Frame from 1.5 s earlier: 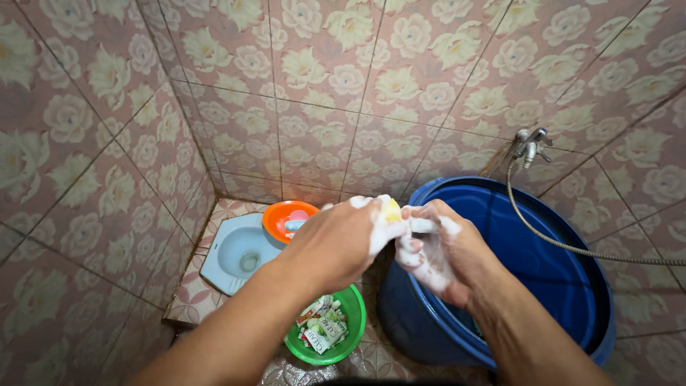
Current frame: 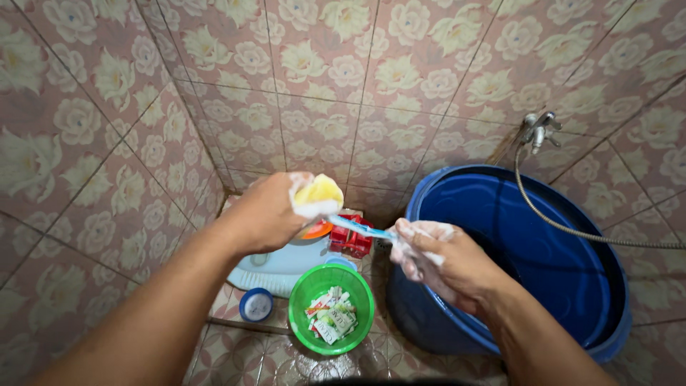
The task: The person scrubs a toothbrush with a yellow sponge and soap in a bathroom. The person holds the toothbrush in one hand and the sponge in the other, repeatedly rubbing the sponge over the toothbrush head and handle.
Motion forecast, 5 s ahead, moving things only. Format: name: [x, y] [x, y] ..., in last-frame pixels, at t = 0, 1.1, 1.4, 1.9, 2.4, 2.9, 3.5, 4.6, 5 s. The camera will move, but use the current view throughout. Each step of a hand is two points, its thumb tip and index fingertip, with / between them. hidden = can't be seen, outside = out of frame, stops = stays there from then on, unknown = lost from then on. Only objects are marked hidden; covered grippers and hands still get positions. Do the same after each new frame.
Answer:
yellow sponge: [317, 195] [371, 288] [400, 293] [361, 225] [372, 245] [342, 256] [380, 272] [357, 227] [359, 230]
blue toothbrush: [364, 229] [383, 308] [372, 278] [379, 280] [375, 279] [399, 229] [411, 221] [366, 254] [381, 260]
left hand: [333, 214]/[322, 201] [368, 291]/[362, 278] [397, 302]/[400, 282] [358, 235]/[364, 228] [365, 262]/[374, 248] [344, 259]/[348, 251] [387, 275]/[391, 261] [348, 241]/[365, 229] [345, 240]/[364, 221]
right hand: [402, 223]/[395, 243] [416, 300]/[412, 331] [414, 301]/[404, 315] [407, 294]/[406, 320] [395, 293]/[400, 323] [418, 250]/[418, 290] [409, 246]/[392, 271] [365, 277]/[368, 287] [396, 282]/[389, 285]

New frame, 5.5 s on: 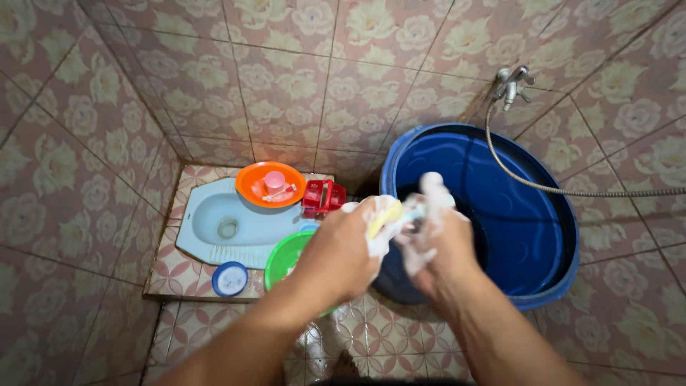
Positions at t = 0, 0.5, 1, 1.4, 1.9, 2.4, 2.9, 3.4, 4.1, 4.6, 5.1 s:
yellow sponge: [383, 220] [408, 187] [384, 210] [383, 173] [383, 207] [387, 194] [351, 222] [409, 211] [383, 150] [416, 192] [359, 185]
blue toothbrush: [407, 217] [404, 281] [409, 279] [381, 245] [409, 202] [409, 190] [398, 235] [414, 272] [404, 263] [394, 232] [385, 203]
left hand: [384, 231]/[391, 207] [409, 214]/[427, 187] [396, 216]/[400, 204] [388, 186]/[385, 154] [394, 221]/[384, 202] [402, 203]/[385, 173] [364, 236]/[350, 219] [390, 230]/[415, 211] [394, 155]/[412, 146] [429, 216]/[432, 183] [368, 207]/[354, 199]
right hand: [433, 179]/[421, 196] [375, 206]/[377, 206] [420, 184]/[404, 213] [427, 168]/[386, 185] [461, 148]/[402, 152] [417, 151]/[385, 163] [453, 141]/[426, 160] [434, 169]/[400, 186] [430, 150]/[397, 196] [453, 115]/[393, 147] [399, 164]/[399, 203]

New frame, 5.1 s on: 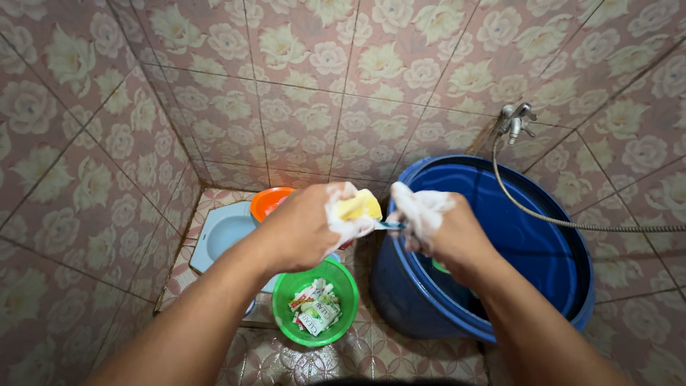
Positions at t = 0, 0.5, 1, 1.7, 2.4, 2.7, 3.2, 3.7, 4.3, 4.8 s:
yellow sponge: [359, 208] [330, 192] [346, 183] [358, 185] [354, 172] [316, 155] [319, 190] [358, 200] [393, 220] [411, 191]
blue toothbrush: [384, 226] [366, 223] [369, 218] [341, 186] [355, 165] [352, 205] [373, 215] [376, 212] [389, 256] [400, 292]
left hand: [366, 229]/[355, 221] [327, 205]/[326, 187] [338, 197]/[341, 165] [356, 176]/[367, 180] [348, 163]/[366, 158] [324, 139]/[334, 140] [337, 219]/[336, 212] [371, 213]/[365, 201] [385, 240]/[407, 211] [402, 210]/[415, 183]
right hand: [397, 190]/[398, 227] [400, 209]/[401, 252] [398, 221]/[412, 256] [366, 213]/[366, 235] [391, 214]/[393, 241] [375, 223]/[391, 262] [404, 223]/[407, 218] [392, 188]/[388, 218] [410, 185]/[403, 205] [426, 190]/[393, 220]

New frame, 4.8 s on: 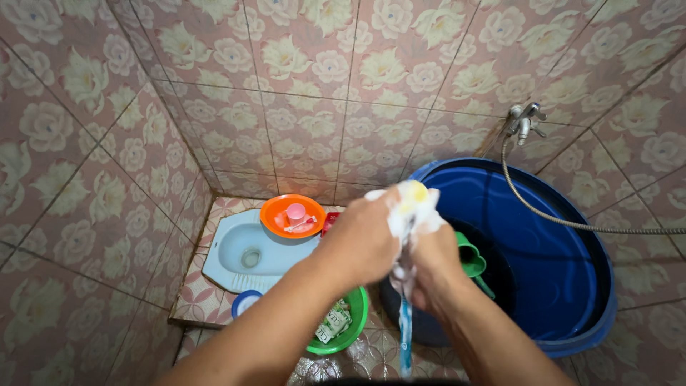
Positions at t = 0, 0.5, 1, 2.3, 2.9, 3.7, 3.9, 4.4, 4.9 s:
yellow sponge: [413, 198] [392, 198] [404, 226] [345, 215] [348, 205] [403, 249] [357, 237] [349, 250] [398, 279]
blue toothbrush: [406, 300] [406, 293] [389, 293] [367, 227] [374, 230] [371, 249] [386, 257] [382, 272] [364, 270]
left hand: [404, 218]/[417, 189] [396, 196]/[401, 199] [406, 239]/[414, 220] [348, 226]/[352, 206] [354, 231]/[351, 205] [387, 280]/[404, 245] [362, 259]/[358, 232] [355, 260]/[348, 267] [382, 292]/[405, 282]
right hand: [430, 196]/[398, 227] [439, 167]/[404, 230] [437, 167]/[414, 184] [415, 211]/[413, 230] [424, 210]/[418, 241] [429, 247]/[426, 276] [437, 251]/[442, 284] [421, 258]/[421, 288] [415, 272]/[407, 302]

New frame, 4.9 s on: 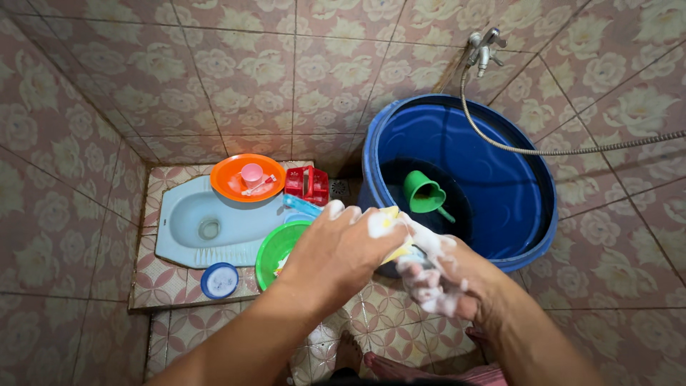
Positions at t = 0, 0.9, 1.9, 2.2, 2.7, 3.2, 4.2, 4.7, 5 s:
yellow sponge: [393, 231] [367, 226] [371, 225] [348, 221] [341, 232] [333, 223] [333, 207] [338, 215] [302, 200]
blue toothbrush: [352, 226] [373, 235] [318, 241] [316, 218] [335, 236] [343, 228] [304, 207] [312, 225] [356, 211]
left hand: [378, 247]/[401, 232] [348, 246]/[350, 228] [365, 249]/[377, 218] [331, 236]/[347, 212] [336, 266]/[334, 221] [340, 244]/[327, 220] [313, 220]/[324, 201] [353, 239]/[339, 212] [316, 210]/[307, 203]
right hand: [405, 219]/[401, 250] [412, 204]/[418, 230] [383, 213]/[376, 233] [373, 216]/[369, 227] [364, 197]/[360, 215] [359, 192]/[363, 205] [364, 190]/[362, 222] [358, 196]/[356, 217] [398, 176]/[396, 208]

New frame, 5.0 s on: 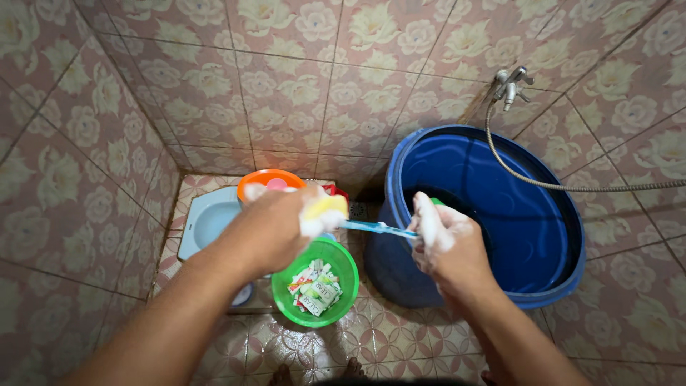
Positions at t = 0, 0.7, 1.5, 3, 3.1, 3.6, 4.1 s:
yellow sponge: [326, 210] [417, 210] [389, 241] [359, 226] [367, 223] [364, 201] [369, 204]
blue toothbrush: [375, 227] [359, 204] [369, 237] [384, 237] [379, 236] [385, 215] [391, 215]
left hand: [338, 220]/[330, 214] [402, 247]/[420, 214] [380, 258]/[390, 220] [378, 244]/[350, 243] [378, 213]/[358, 245] [371, 212]/[362, 212] [377, 224]/[371, 212]
right hand: [419, 197]/[415, 228] [425, 215]/[421, 223] [412, 223]/[431, 244] [409, 223]/[413, 235] [411, 220]/[413, 231] [424, 190]/[423, 211] [438, 178]/[441, 203]

